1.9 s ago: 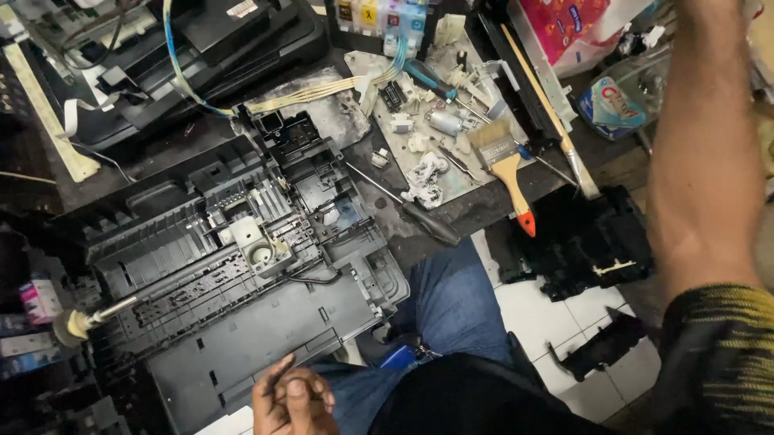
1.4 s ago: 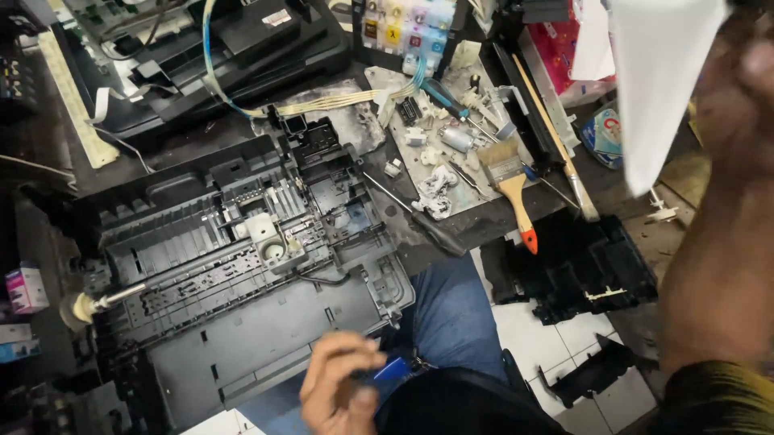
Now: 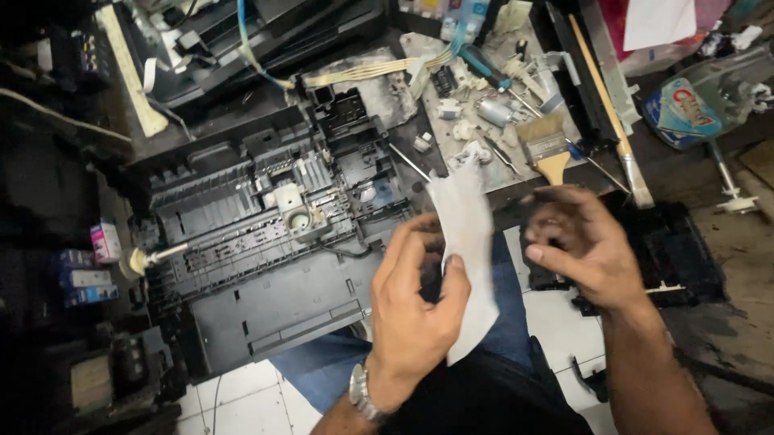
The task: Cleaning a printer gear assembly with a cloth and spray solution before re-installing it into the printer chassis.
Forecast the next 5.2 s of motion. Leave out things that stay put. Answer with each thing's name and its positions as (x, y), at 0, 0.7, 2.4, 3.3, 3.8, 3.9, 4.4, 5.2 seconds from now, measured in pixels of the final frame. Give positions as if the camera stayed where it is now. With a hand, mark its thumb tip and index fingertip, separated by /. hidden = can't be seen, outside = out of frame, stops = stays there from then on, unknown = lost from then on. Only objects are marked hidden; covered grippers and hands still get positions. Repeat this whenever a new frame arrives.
white tissue cloth: (467, 254) (482, 257) (444, 229) (473, 194) (489, 203) (493, 194) (474, 195) (472, 212)
spray bottle with blue nozzle: (701, 106) (701, 106) (555, 271) (550, 265) (558, 260) (565, 253) (557, 255) (547, 258)
left hand: (454, 259)/(448, 249) (474, 306)/(439, 235) (431, 241)/(422, 201) (442, 226)/(440, 208) (455, 226)/(461, 205) (454, 224)/(457, 211) (459, 209)/(436, 198) (454, 219)/(429, 202)
right hand: (532, 255)/(543, 196) (509, 269)/(495, 235) (555, 251)/(514, 222) (536, 236)/(524, 240) (560, 237)/(532, 226) (564, 231)/(536, 205) (538, 234)/(520, 213) (529, 238)/(517, 194)

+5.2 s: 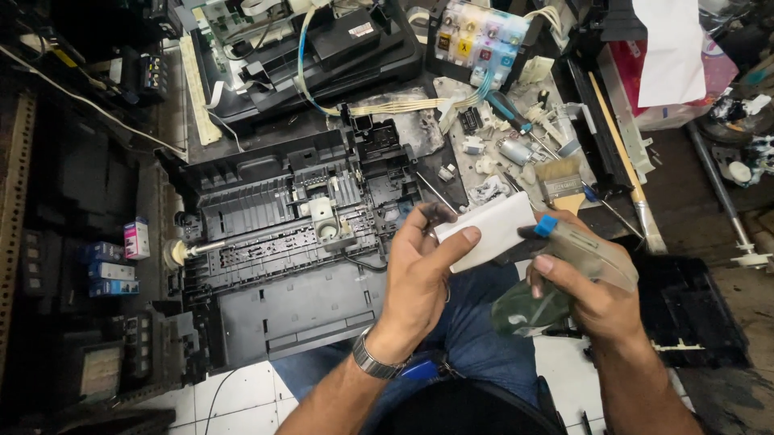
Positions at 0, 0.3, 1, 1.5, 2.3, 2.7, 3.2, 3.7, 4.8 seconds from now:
white tissue cloth: (490, 230) (488, 232) (477, 222) (476, 223) (470, 223) (468, 222) (463, 216) (468, 216) (439, 222)
spray bottle with blue nozzle: (556, 280) (552, 278) (534, 284) (530, 280) (523, 285) (518, 285) (523, 281) (518, 289) (693, 213)
left hand: (473, 234)/(452, 219) (470, 233)/(449, 216) (460, 225)/(451, 210) (457, 224)/(452, 210) (452, 223)/(449, 209) (450, 223)/(445, 208) (445, 218)/(439, 204) (449, 217)/(443, 202) (423, 231)/(412, 219)
right hand: (540, 260)/(532, 221) (535, 256)/(530, 221) (495, 260)/(504, 270) (497, 253)/(501, 263) (489, 262)/(500, 274) (485, 262)/(496, 271) (489, 256)/(502, 265) (485, 269)/(496, 278) outside/(752, 167)

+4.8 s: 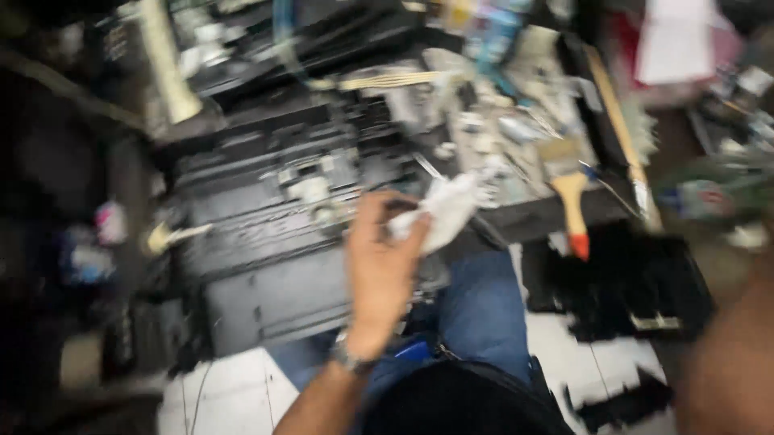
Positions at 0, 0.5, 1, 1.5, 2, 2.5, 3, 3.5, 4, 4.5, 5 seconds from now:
white tissue cloth: (445, 208) (477, 243) (449, 226) (421, 237) (445, 253) (452, 250) (465, 214) (335, 211) (318, 223) (338, 226) (356, 222)
white plastic gear assembly: (317, 201) (317, 201) (317, 201) (317, 201) (317, 201) (324, 210) (331, 204) (326, 208) (324, 215) (331, 213) (339, 205)
left hand: (428, 217)/(416, 204) (461, 256)/(451, 240) (428, 244)/(406, 233) (381, 271)/(357, 248) (339, 246)/(281, 200) (344, 233)/(311, 199) (341, 240)/(314, 204) (343, 255)/(313, 218) (340, 255)/(304, 219) (348, 251)/(312, 216) (350, 244)/(317, 213)

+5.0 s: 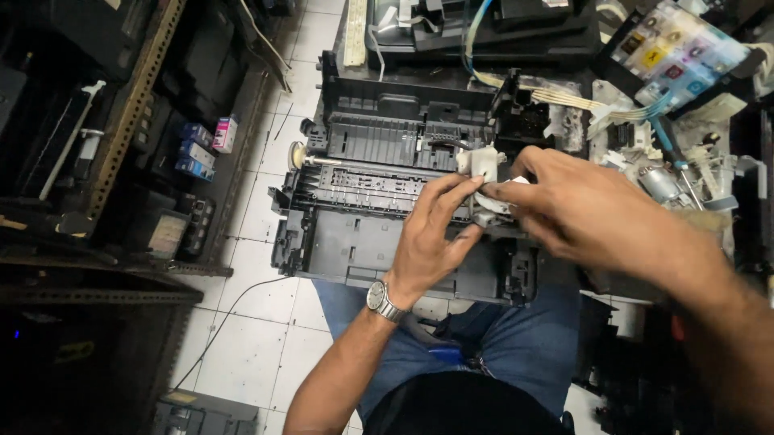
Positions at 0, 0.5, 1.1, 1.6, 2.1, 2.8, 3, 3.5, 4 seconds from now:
white tissue cloth: (493, 203) (500, 197) (505, 205) (504, 209) (508, 213) (556, 214) (580, 210) (554, 214) (532, 218)
white plastic gear assembly: (486, 181) (486, 182) (499, 188) (494, 186) (502, 195) (508, 190) (507, 192) (509, 205) (523, 206)
left hand: (480, 220)/(473, 179) (482, 219)/(476, 179) (485, 217)/(489, 190) (483, 213)/(486, 190) (488, 221)/(504, 216) (496, 235)/(475, 174) (492, 237)/(476, 168) (492, 245)/(492, 189) (505, 249)/(503, 189)
right hand: (522, 223)/(491, 188) (509, 207)/(502, 184) (498, 205)/(488, 213) (498, 220)/(491, 211) (503, 216)/(488, 213) (572, 226)/(555, 222) (594, 229)/(575, 214) (567, 237)/(508, 204) (546, 235)/(531, 237)

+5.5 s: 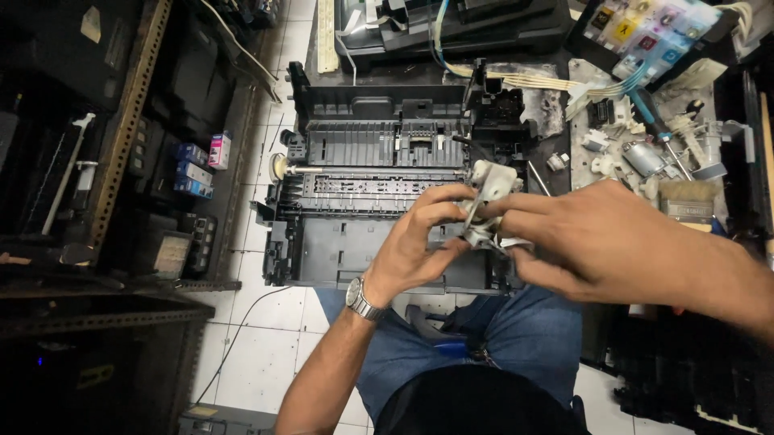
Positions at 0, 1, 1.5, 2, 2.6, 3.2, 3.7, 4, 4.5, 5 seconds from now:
white tissue cloth: (510, 240) (525, 219) (515, 229) (501, 211) (507, 216) (500, 208) (504, 208) (507, 211) (513, 192) (490, 194)
white plastic gear assembly: (491, 203) (498, 197) (496, 196) (488, 196) (492, 193) (482, 189) (490, 194) (490, 195) (477, 179) (476, 178)
left hand: (467, 238)/(462, 213) (478, 239)/(489, 215) (481, 239)/(490, 205) (479, 240)/(488, 200) (484, 232)/(486, 204) (474, 221)/(466, 213) (478, 236)/(463, 207) (484, 234)/(468, 215) (476, 220)/(452, 199) (474, 224)/(452, 190)
right hand: (512, 259)/(516, 247) (525, 225)/(500, 218) (531, 247)/(521, 218) (545, 238)/(502, 207) (499, 225)/(486, 218) (495, 208)/(489, 229) (543, 222)/(498, 209) (499, 221)/(489, 228) (523, 196)/(506, 213) (519, 220)/(479, 196)

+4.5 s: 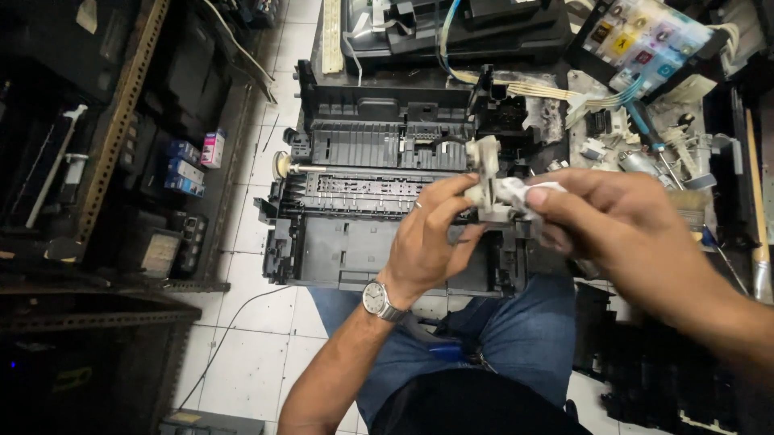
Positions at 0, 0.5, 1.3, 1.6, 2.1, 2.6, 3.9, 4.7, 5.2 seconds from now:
white tissue cloth: (527, 193) (502, 196) (505, 191) (520, 168) (515, 163) (521, 144) hidden hidden hidden
white plastic gear assembly: (490, 181) (489, 180) (495, 186) (493, 196) (494, 202) (496, 201) (488, 209) (513, 237) (521, 244)
left hand: (486, 222)/(466, 200) (484, 225)/(466, 191) (491, 234)/(470, 194) (492, 238)/(466, 194) (479, 238)/(495, 219) (480, 239)/(483, 220) (463, 246)/(448, 224) (482, 277)/(469, 249) (487, 284)/(482, 251)
right hand: (537, 198)/(519, 214) (529, 222)/(492, 197) (527, 207)/(495, 197) (539, 193)/(518, 169) (523, 187)/(499, 170) (522, 173)/(507, 157) (554, 323)/(596, 325) (562, 379)/(588, 338) (565, 374)/(611, 354)

